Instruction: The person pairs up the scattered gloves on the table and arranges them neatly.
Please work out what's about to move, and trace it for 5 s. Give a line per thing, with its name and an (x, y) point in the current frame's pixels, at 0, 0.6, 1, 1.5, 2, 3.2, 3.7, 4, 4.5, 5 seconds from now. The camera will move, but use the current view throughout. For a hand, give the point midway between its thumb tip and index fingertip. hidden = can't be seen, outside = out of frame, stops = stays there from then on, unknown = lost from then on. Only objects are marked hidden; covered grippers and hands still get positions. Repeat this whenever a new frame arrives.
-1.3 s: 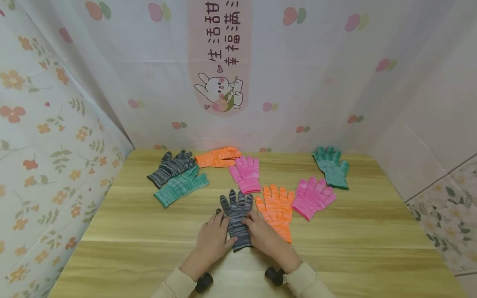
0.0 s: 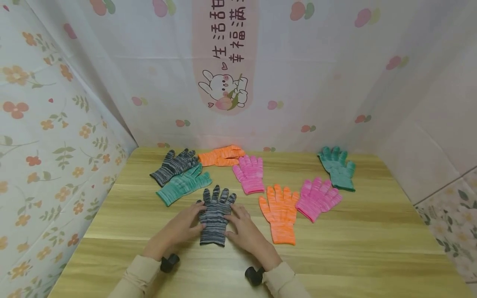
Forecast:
black and gray striped glove: (175, 166) (175, 166) (173, 167) (168, 168) (153, 172) (188, 160) (211, 169) (215, 172) (221, 196) (219, 205)
left hand: (207, 217) (163, 183) (155, 184) (150, 186) (144, 188) (184, 145) (208, 157) (213, 161) (218, 186) (218, 229)

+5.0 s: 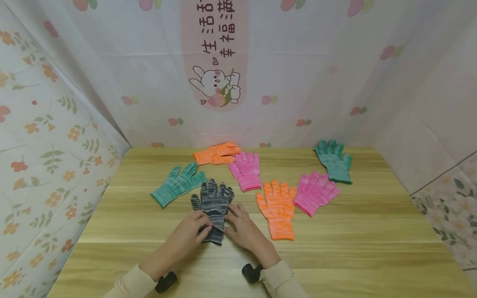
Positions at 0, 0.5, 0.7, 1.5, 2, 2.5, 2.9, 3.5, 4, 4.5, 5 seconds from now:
black and gray striped glove: (214, 204) (213, 205) (212, 205) (212, 207) (212, 210) (212, 210) (212, 212) (211, 213) (213, 213) (206, 211) (185, 202)
teal knit glove: (178, 184) (178, 184) (178, 184) (178, 184) (178, 184) (178, 184) (178, 184) (178, 184) (178, 184) (178, 184) (161, 180)
left hand: (214, 228) (211, 232) (204, 222) (207, 229) (205, 234) (206, 227) (206, 226) (208, 216) (217, 221) (209, 217) (188, 207)
right hand: (226, 224) (226, 218) (226, 216) (219, 223) (222, 217) (222, 220) (222, 224) (221, 214) (222, 218) (214, 216) (192, 207)

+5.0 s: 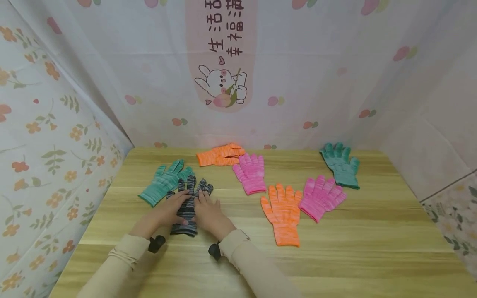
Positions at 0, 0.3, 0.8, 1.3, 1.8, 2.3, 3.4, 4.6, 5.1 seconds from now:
teal knit glove: (165, 182) (158, 182) stops
orange knit glove: (284, 214) (284, 214) (284, 214) (284, 214) (284, 214) (282, 218) (265, 223) (226, 208) (229, 206)
left hand: (192, 210) (184, 208) (178, 215) (175, 215) (174, 210) (229, 216) (255, 243) (221, 223) (221, 222)

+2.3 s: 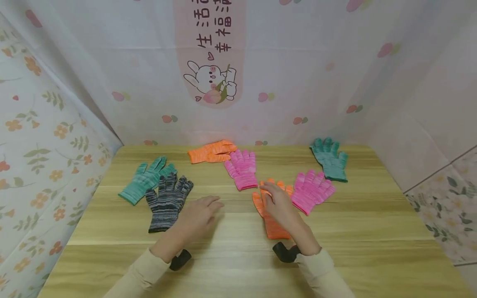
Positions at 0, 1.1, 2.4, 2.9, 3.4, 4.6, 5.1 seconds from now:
orange knit glove: (273, 213) (256, 218) (218, 205) stops
orange knit glove: (212, 151) (212, 151) (212, 151) (212, 151) (212, 151) (212, 153) (222, 155)
pink knit glove: (242, 170) (242, 170) (242, 170) (242, 168) (278, 169) stops
left hand: (221, 212) (247, 238) (213, 219) (213, 218) (214, 217) (199, 170) (213, 154)
right hand: (264, 192) (257, 237) (221, 211) (240, 192) (254, 195) (233, 213) (233, 212)

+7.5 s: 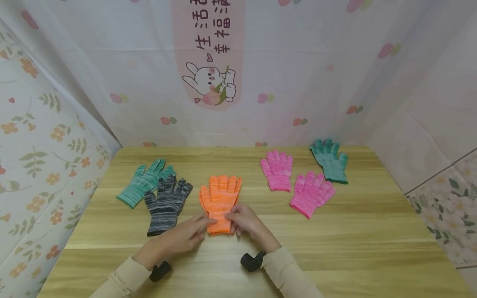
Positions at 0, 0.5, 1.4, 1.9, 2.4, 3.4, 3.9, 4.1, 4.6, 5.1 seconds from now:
pink knit glove: (277, 171) (277, 171) (277, 171) (277, 171) (277, 171) (277, 171) (275, 172) (272, 181) (261, 197) (261, 203)
left hand: (212, 230) (211, 218) (209, 212) (226, 216) (220, 216) (215, 216) (218, 213) (230, 214) (255, 221) (256, 227)
right hand: (228, 218) (231, 217) (233, 216) (227, 213) (221, 215) (237, 203) (271, 195) (265, 204) (256, 224) (297, 211)

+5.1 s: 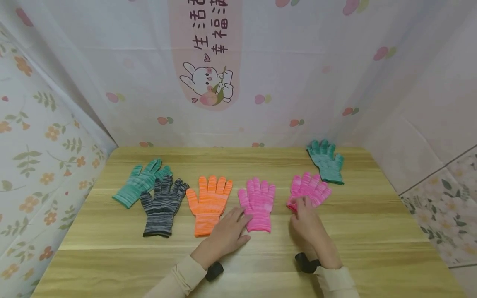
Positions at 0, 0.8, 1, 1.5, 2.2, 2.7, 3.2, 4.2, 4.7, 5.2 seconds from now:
pink knit glove: (308, 192) (289, 177) (276, 173) (258, 199) (256, 202) stops
left hand: (253, 227) (254, 230) (253, 231) (249, 230) (247, 229) (248, 213) (257, 212) (256, 219) stops
right hand: (293, 211) (303, 181) (290, 175) (264, 223) (265, 225) (263, 207) (257, 203) (259, 219) (263, 214) unknown

